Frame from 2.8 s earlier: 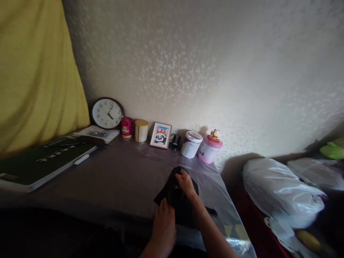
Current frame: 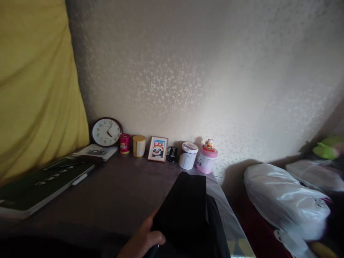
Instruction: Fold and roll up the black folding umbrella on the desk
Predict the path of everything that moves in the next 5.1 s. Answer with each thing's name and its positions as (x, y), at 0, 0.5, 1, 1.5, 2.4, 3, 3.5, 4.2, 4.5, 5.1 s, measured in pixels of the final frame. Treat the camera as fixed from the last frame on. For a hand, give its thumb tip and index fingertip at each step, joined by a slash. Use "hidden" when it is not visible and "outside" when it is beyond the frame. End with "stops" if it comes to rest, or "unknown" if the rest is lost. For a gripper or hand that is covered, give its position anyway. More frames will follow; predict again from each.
black folding umbrella: (185, 214) (186, 215) (181, 212) (182, 214) (177, 214) (177, 212) stops
left hand: (162, 240)/(173, 212) (166, 243)/(174, 219) (166, 247)/(164, 210) (165, 249)/(168, 211) (163, 248)/(167, 220) (168, 240)/(177, 216) (167, 240)/(174, 215) (166, 238)/(171, 215) (168, 237)/(171, 215) (166, 245)/(171, 215)

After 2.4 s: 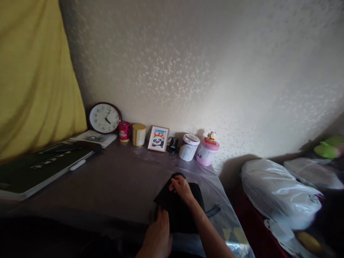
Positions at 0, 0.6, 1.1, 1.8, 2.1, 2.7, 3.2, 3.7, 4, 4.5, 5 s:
left hand: (163, 233)/(167, 208) (167, 226)/(177, 205) (166, 226)/(174, 203) (165, 224)/(171, 204) (167, 224)/(171, 203) (165, 231)/(171, 204) (162, 232)/(172, 206) (163, 228)/(169, 206) (168, 218)/(169, 210) (169, 218)/(173, 203) (165, 223)/(170, 200)
right hand: (172, 179)/(171, 178) (171, 189)/(166, 189) (183, 172)/(179, 171) (191, 173)/(188, 173) (201, 192)/(199, 194) (197, 191)/(197, 190) (184, 182)/(182, 184) (172, 181)/(171, 180) (169, 187)/(167, 189) (170, 195)/(166, 195) (175, 175)/(170, 176)

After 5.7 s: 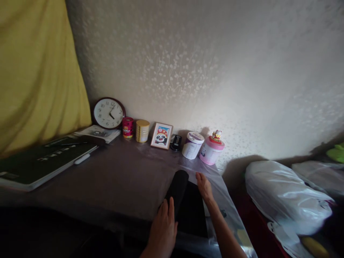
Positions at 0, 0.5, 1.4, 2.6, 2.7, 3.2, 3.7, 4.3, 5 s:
left hand: (169, 220)/(171, 199) (170, 223)/(172, 199) (164, 226)/(171, 204) (168, 219)/(173, 201) (168, 219)/(172, 200) (167, 220)/(171, 199) (168, 224)/(170, 199) (160, 232)/(170, 199) (160, 227)/(169, 202)
right hand: (197, 174)/(193, 175) (198, 190)/(196, 192) (175, 179)/(174, 178) (172, 193)/(166, 192) (173, 188)/(167, 189) (186, 170)/(183, 171) (196, 191)/(193, 192) (183, 184)/(182, 181) (173, 183)/(171, 180)

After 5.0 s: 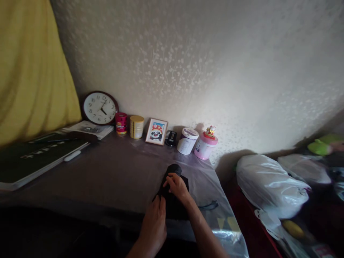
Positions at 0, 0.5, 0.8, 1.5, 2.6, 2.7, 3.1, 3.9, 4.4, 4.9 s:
black folding umbrella: (172, 196) (171, 192) (172, 189) (172, 191) (171, 190) (171, 190) (170, 191) (168, 192) (168, 190) (166, 187)
left hand: (156, 219)/(164, 195) (166, 212)/(173, 199) (161, 212)/(168, 197) (163, 212)/(164, 193) (163, 209)/(160, 190) (162, 209)/(160, 190) (162, 207)/(158, 190) (160, 205)/(157, 190) (162, 204)/(162, 189) (162, 204)/(161, 190)
right hand: (169, 177)/(167, 175) (165, 180)/(160, 181) (165, 188)/(159, 185) (174, 165)/(170, 164) (187, 180)/(185, 180) (184, 182)/(184, 180) (177, 178)/(177, 175) (164, 176)/(161, 176) (162, 178)/(159, 181) (164, 184)/(159, 183)

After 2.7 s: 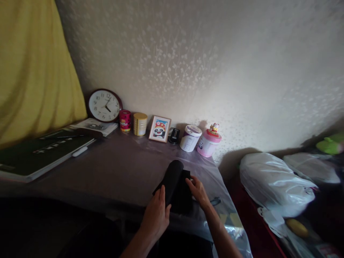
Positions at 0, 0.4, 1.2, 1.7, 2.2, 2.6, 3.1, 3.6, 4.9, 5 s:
right hand: (187, 179)/(187, 177) (180, 175)/(180, 172) (167, 172)/(165, 173) (166, 174)/(163, 177) (167, 180)/(163, 179) (168, 168)/(163, 169) (184, 164)/(182, 165) (186, 175)/(183, 177) (169, 174)/(171, 167) (169, 174)/(170, 167)

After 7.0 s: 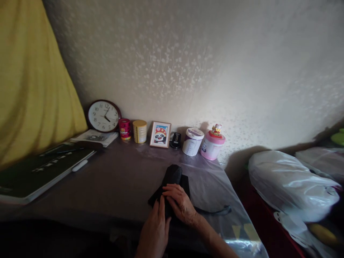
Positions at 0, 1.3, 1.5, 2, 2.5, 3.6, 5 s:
black folding umbrella: (170, 192) (171, 192) (171, 192) (170, 192) (170, 193) (171, 192) (190, 173)
left hand: (165, 214)/(164, 198) (164, 213)/(160, 197) (164, 212)/(161, 196) (163, 212)/(159, 197) (163, 213)/(159, 197) (170, 230)/(176, 207) (186, 199)/(185, 182)
right hand: (169, 197)/(161, 194) (184, 175)/(182, 176) (183, 182)/(179, 176) (177, 182)/(176, 174) (177, 182)/(178, 176) (173, 185)/(183, 178) (195, 163)/(189, 163)

